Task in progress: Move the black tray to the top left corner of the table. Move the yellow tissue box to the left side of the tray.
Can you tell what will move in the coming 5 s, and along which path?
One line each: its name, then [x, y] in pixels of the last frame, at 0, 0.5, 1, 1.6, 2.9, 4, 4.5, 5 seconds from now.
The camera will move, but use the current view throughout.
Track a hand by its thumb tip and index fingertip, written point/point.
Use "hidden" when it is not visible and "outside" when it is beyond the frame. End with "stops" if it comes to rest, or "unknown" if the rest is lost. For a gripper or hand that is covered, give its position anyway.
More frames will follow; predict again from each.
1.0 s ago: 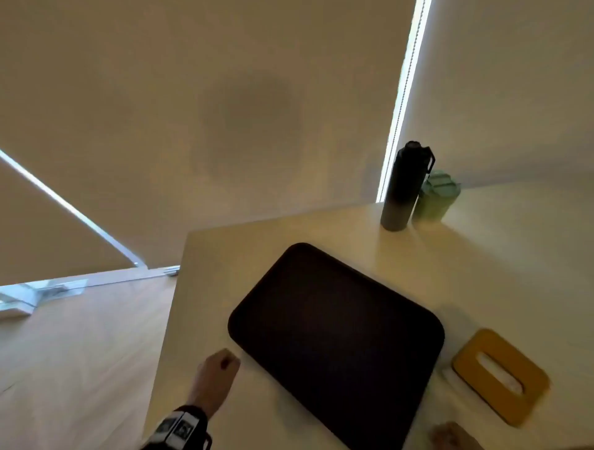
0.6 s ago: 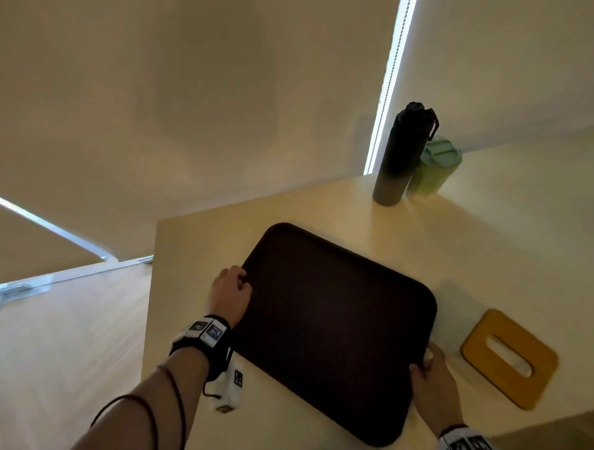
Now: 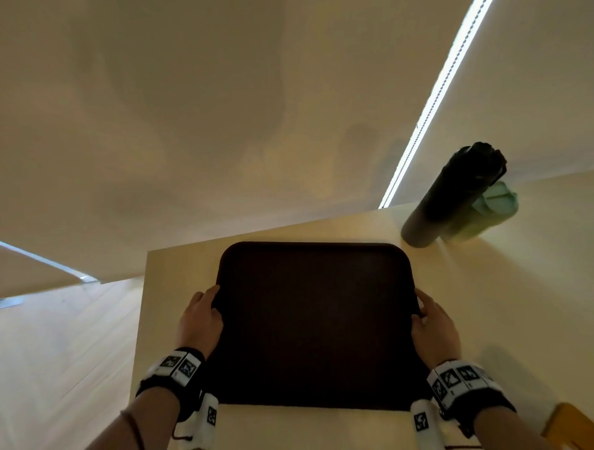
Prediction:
black tray: [316, 321] [316, 295] [315, 288] [318, 283] stops
yellow tissue box: [571, 430] hidden hidden hidden [490, 414] [181, 261] stops
left hand: [213, 309]/[218, 284] [222, 303]/[220, 279] [222, 295]/[221, 271] [255, 291]/[250, 272] [513, 441]/[487, 421] [130, 264]/[144, 273] [125, 259]/[139, 267] [130, 256]/[142, 253]
right hand: [416, 317]/[413, 288] [410, 267]/[403, 244] [408, 262]/[401, 240] [420, 275]/[421, 261] [580, 448]/[553, 427] [184, 248]/[191, 247] [190, 251]/[214, 245] [189, 268]/[196, 252]

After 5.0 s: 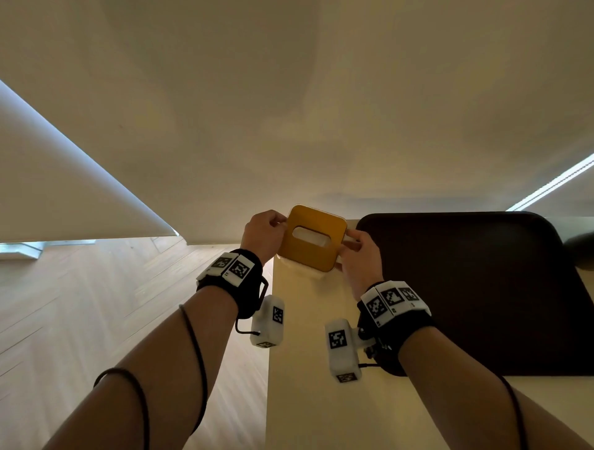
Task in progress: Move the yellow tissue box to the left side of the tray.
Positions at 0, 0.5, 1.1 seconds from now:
left hand: [283, 224]/[290, 222] [273, 233]/[277, 221] [274, 230]/[278, 220]
right hand: [338, 247]/[342, 231] [333, 232]/[330, 218] [335, 229]/[332, 215]

